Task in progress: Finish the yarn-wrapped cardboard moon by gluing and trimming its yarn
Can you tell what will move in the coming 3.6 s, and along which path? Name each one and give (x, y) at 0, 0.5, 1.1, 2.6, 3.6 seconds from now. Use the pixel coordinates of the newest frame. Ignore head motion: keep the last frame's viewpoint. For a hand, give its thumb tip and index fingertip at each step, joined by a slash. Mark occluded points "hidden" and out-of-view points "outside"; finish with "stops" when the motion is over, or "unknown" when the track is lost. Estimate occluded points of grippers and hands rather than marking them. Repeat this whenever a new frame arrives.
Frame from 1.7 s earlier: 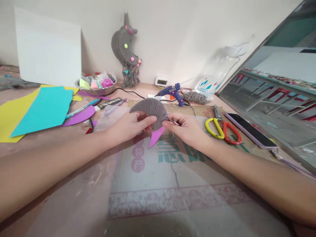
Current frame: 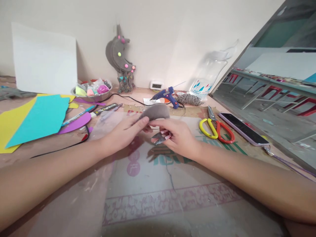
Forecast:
grey yarn-wrapped cardboard moon: (156, 113) (156, 111) (150, 107) (149, 111) (147, 109)
right hand: (158, 134)/(151, 125) (153, 127)/(154, 127) (158, 125)/(161, 130) (157, 127)/(158, 132) (163, 127)/(160, 122)

